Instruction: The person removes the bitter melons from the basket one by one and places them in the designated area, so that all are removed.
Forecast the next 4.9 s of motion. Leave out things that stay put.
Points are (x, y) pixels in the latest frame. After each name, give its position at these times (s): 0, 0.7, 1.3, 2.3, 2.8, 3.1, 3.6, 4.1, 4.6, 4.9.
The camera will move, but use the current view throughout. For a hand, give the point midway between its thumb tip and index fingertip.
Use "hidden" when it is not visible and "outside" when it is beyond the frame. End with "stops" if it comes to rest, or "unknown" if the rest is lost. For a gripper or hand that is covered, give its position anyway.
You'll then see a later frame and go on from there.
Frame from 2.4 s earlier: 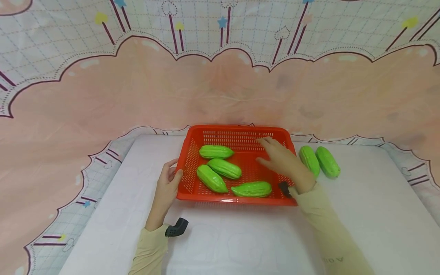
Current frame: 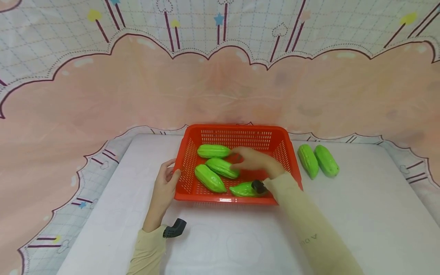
green bitter melon: (223, 168) (223, 168) (223, 169) (226, 167) (231, 165) (235, 163) (242, 162) (250, 161) (258, 160) (264, 159)
right hand: (224, 162) (220, 166) (220, 167) (224, 165) (230, 164) (234, 164) (242, 163) (250, 162) (261, 161) (267, 160)

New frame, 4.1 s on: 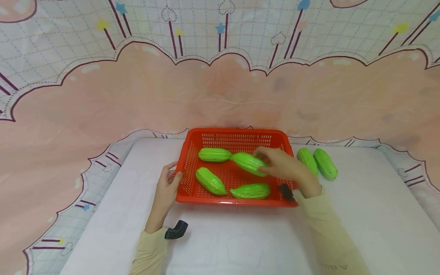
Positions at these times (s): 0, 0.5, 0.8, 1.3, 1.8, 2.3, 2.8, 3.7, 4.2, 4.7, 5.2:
green bitter melon: (250, 163) (258, 163) (264, 161) (271, 157) (280, 155) (290, 153) (300, 153) (318, 154) (329, 154) (337, 156) (341, 159)
right hand: (250, 165) (261, 164) (267, 163) (275, 159) (283, 157) (292, 156) (302, 155) (320, 157) (332, 157) (339, 157) (343, 160)

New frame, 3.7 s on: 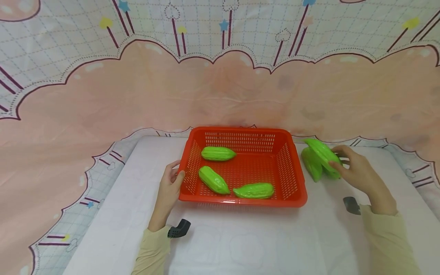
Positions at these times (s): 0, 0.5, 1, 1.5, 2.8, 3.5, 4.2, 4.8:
green bitter melon: (323, 154) (335, 154) (343, 156) (347, 159) (342, 165) (344, 161) stops
right hand: (325, 157) (337, 157) (345, 157) (349, 160) (343, 165) (345, 163) (333, 162) (318, 162)

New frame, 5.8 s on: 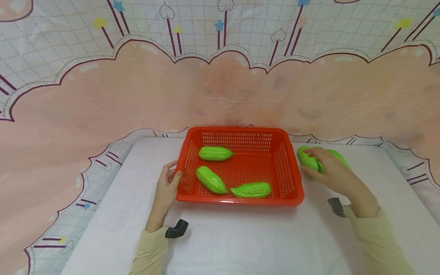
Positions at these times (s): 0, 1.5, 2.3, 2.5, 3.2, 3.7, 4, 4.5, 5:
right hand: (297, 160) (270, 158) (253, 158) (251, 159) (245, 166) (243, 172) (243, 176) (244, 181) (243, 186)

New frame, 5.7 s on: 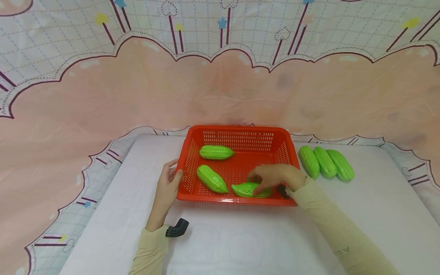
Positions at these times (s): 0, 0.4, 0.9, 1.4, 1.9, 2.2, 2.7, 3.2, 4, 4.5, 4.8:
green bitter melon: (252, 190) (251, 188) (251, 184) (253, 180) (256, 179) (257, 178) (261, 177) (268, 175) (280, 174) (288, 172) (293, 172)
right hand: (245, 190) (244, 186) (244, 183) (245, 180) (248, 179) (251, 178) (255, 177) (262, 177) (273, 173) (281, 172) (287, 172)

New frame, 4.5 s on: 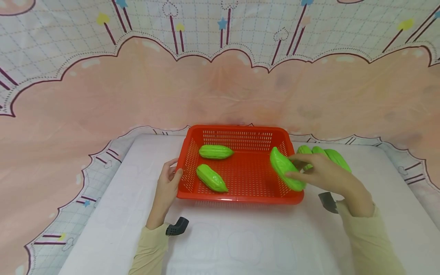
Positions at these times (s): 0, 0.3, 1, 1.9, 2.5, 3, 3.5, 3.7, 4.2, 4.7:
green bitter melon: (287, 170) (292, 170) (306, 172) (318, 183) (320, 189) (322, 193) stops
right hand: (280, 171) (285, 171) (301, 170) (312, 179) (314, 185) (316, 191) stops

